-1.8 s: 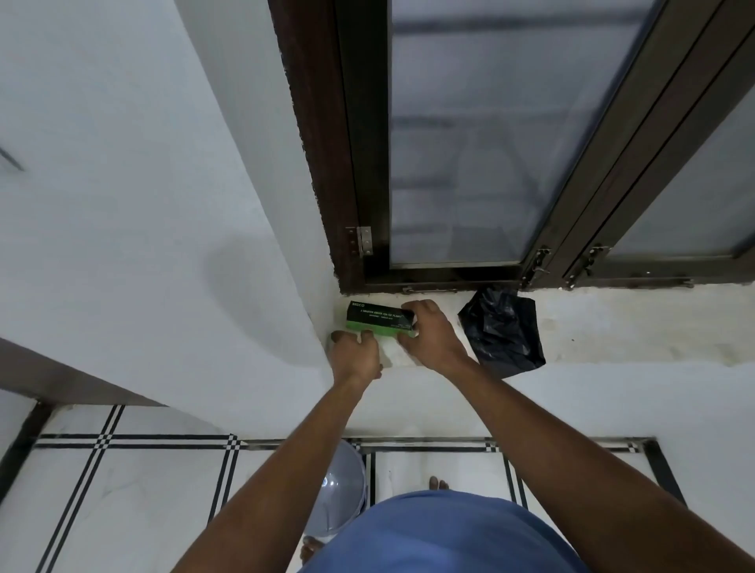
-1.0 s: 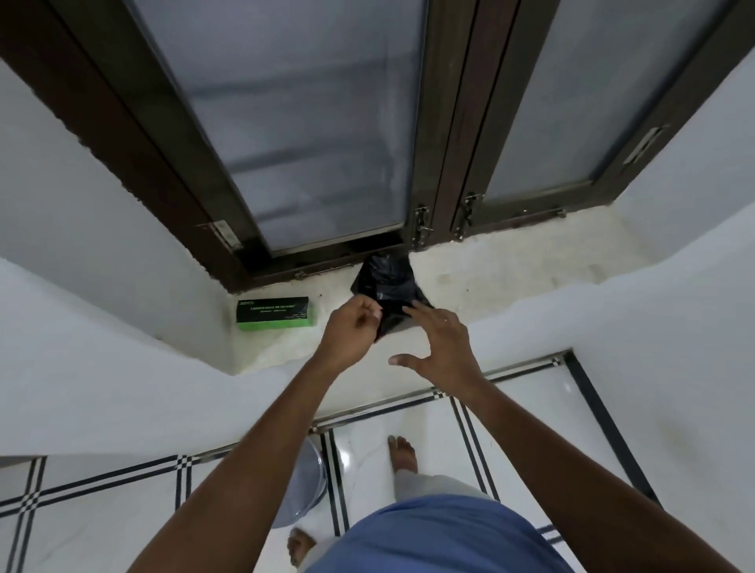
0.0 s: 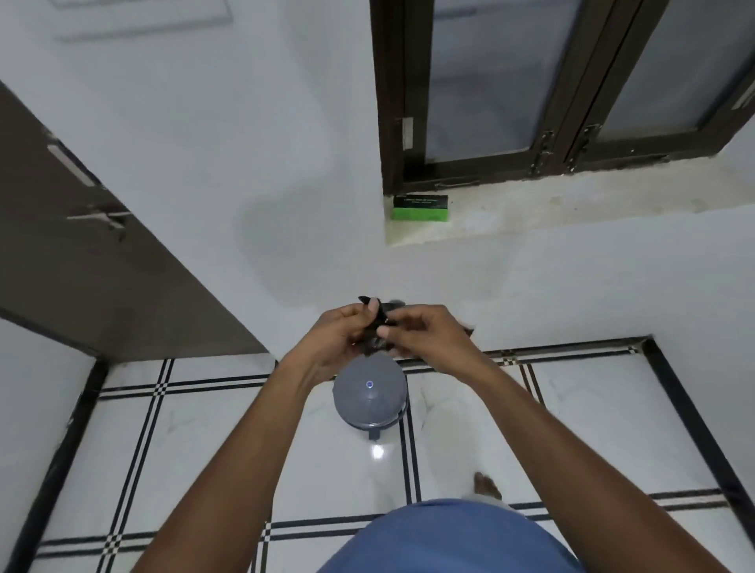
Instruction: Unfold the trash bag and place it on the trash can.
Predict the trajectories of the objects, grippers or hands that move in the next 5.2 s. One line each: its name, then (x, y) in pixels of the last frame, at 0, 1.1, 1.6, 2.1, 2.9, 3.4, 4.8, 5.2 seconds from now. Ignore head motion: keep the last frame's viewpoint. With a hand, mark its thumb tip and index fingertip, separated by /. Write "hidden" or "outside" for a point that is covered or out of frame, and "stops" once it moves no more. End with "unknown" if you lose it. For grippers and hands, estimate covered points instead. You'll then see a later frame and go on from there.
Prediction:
black trash bag: (377, 323) (427, 329) (428, 350) (424, 351) (410, 374) (426, 382) (377, 412) (393, 358)
left hand: (378, 305)/(375, 321) (414, 299)/(415, 304) (408, 306)/(403, 309) (358, 311)/(377, 311) (369, 353)/(352, 364) (415, 332)/(410, 354) (348, 385)/(353, 392) (330, 340)/(343, 339)
right hand: (379, 331)/(378, 318) (451, 317)/(452, 327) (476, 288)/(460, 306) (479, 341)/(469, 334) (489, 298)/(487, 324) (434, 336)/(443, 288) (418, 363)/(421, 372) (446, 297)/(424, 320)

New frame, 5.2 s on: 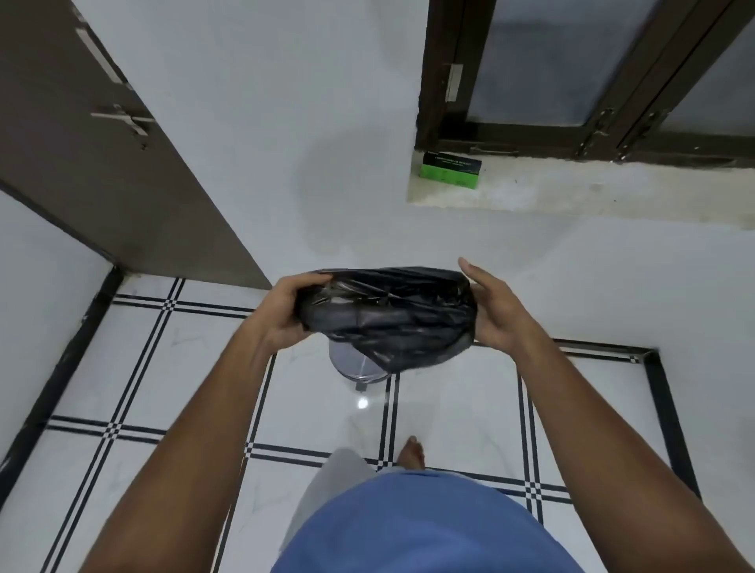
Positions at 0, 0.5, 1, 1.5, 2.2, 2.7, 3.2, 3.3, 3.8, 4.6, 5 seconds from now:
black trash bag: (389, 314) (412, 301) (416, 301) (382, 363) (367, 328) (367, 356) (366, 331) (367, 329) (366, 336) (366, 343) (365, 346)
left hand: (331, 284)/(343, 285) (361, 265)/(376, 277) (376, 255)/(394, 274) (374, 335)/(383, 345) (355, 326)/(366, 318) (344, 341)/(348, 347) (337, 314)/(340, 321) (341, 310)/(342, 318) (335, 325)/(334, 338) (333, 362)/(338, 359) (330, 371)/(339, 365)
right hand: (455, 264)/(427, 283) (476, 262)/(458, 270) (479, 267)/(460, 274) (403, 335)/(386, 349) (387, 322)/(375, 326) (396, 334)/(390, 344) (395, 318)/(393, 319) (397, 313)/(394, 314) (398, 324)/(399, 339) (402, 361)/(398, 362) (395, 373)/(390, 370)

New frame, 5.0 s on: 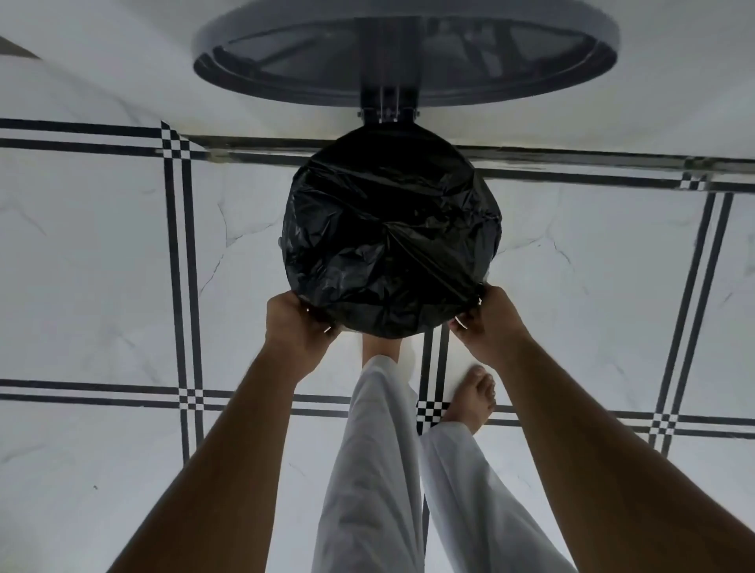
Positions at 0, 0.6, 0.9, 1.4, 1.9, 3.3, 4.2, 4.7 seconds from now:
black trash bag: (390, 232) (386, 228) (390, 232) (388, 229) (387, 232) (386, 215) (383, 221) (390, 216)
left hand: (310, 308)/(330, 293) (287, 200)/(299, 215) (304, 175)/(303, 199) (306, 175)/(303, 183) (360, 130)/(342, 144) (392, 229)/(397, 222) (400, 251)/(378, 230) (406, 249)/(396, 257)
right hand: (468, 294)/(458, 292) (483, 180)/(469, 199) (494, 192)/(477, 211) (497, 195)/(488, 208) (453, 151)/(456, 165) (453, 136)/(460, 182) (455, 137)/(460, 184) (485, 139)/(462, 175)

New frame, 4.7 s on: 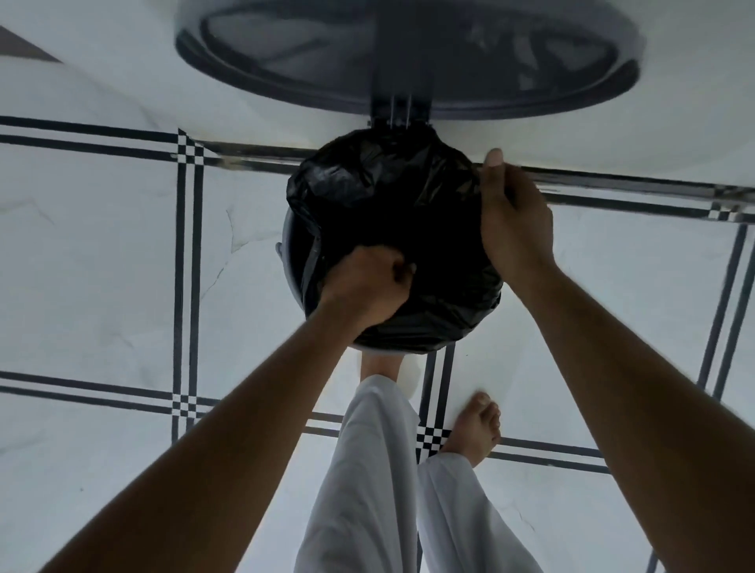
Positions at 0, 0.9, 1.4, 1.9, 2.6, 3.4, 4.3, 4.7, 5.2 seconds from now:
black trash bag: (395, 230) (394, 241) (391, 241) (383, 239) (386, 241) (390, 240) (391, 242) (394, 242) (401, 266)
gray trash can lid: (408, 54) (408, 54) (408, 54) (408, 54) (408, 54) (408, 54) (408, 54) (408, 54) (428, 26)
left hand: (410, 265)/(400, 273) (273, 214)/(281, 208) (312, 170)/(304, 185) (302, 137)/(299, 170) (296, 304)/(300, 300) (273, 286)/(294, 278) (296, 146)/(323, 174) (331, 126)/(347, 150) outside
right hand: (497, 154)/(472, 191) (499, 301)/(491, 290) (481, 147)/(466, 171) (473, 146)/(463, 177) (519, 291)/(487, 313) (518, 289)/(503, 299) (501, 160)/(473, 192) (481, 131)/(465, 176) outside

